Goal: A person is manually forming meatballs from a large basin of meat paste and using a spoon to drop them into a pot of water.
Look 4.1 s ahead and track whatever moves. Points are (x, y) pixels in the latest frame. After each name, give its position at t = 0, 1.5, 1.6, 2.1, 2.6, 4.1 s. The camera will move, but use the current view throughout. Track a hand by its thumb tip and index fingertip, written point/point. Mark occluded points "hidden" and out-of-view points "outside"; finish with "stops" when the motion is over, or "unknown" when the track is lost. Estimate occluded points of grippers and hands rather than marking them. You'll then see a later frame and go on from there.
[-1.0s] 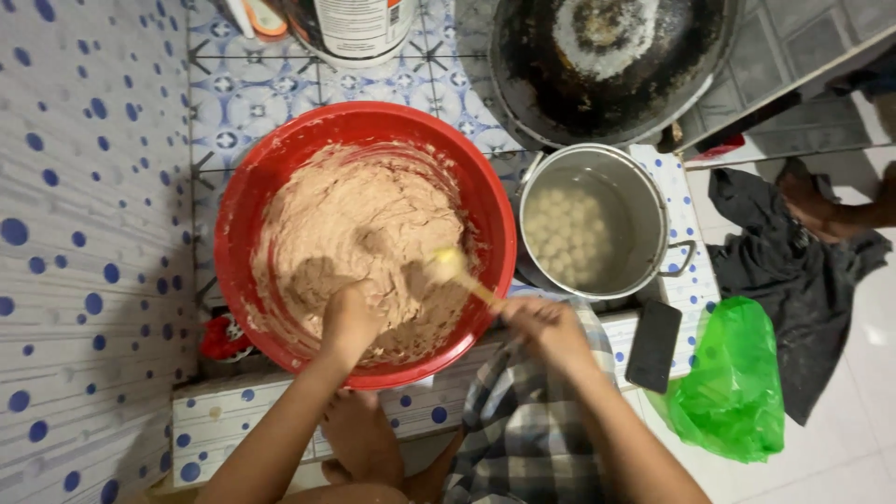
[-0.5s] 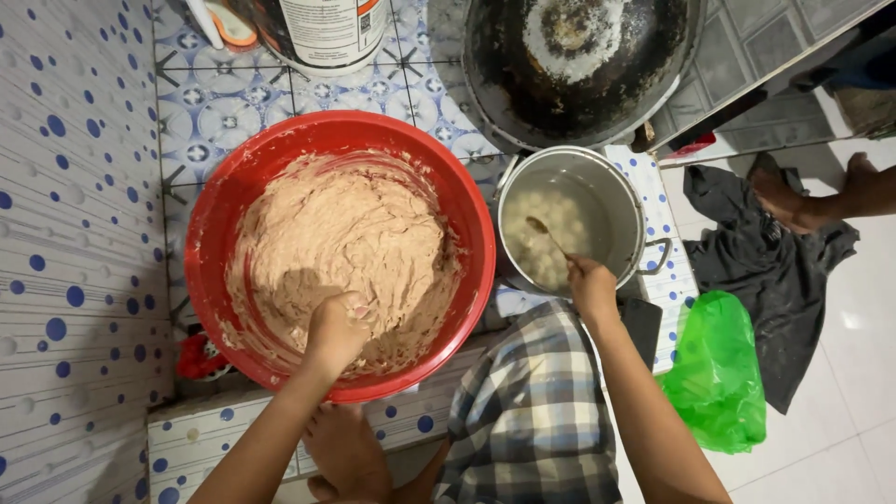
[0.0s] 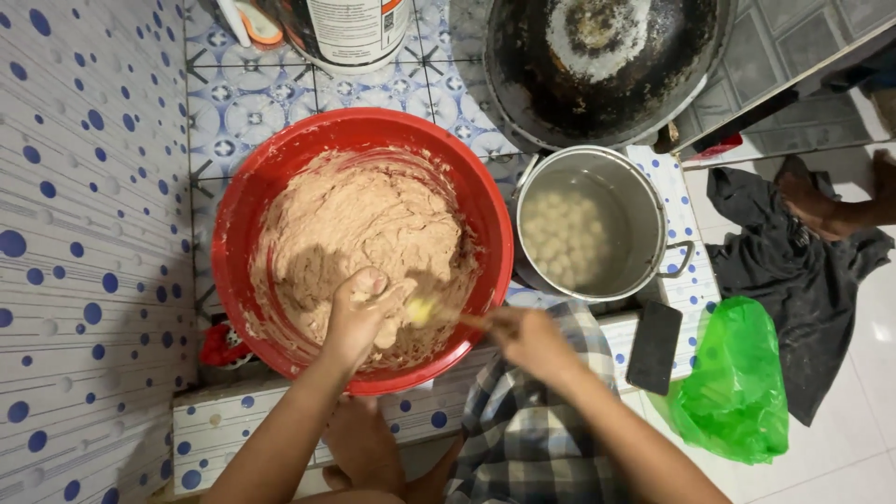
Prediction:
yellow spoon: (438, 314) (451, 252) stops
lump of pink meat paste: (385, 297) (371, 308) (368, 307) (346, 307) (374, 301) (403, 304)
left hand: (400, 284)/(374, 288) (393, 316)/(381, 296) (372, 302)/(383, 297) (369, 320)/(360, 295) (394, 313)/(393, 286) (429, 311)/(412, 286)
right hand: (500, 333)/(487, 325) (486, 286)/(477, 287) (485, 285)/(475, 288) (483, 282)/(473, 285) (487, 281)/(476, 283) (489, 286)/(483, 282)

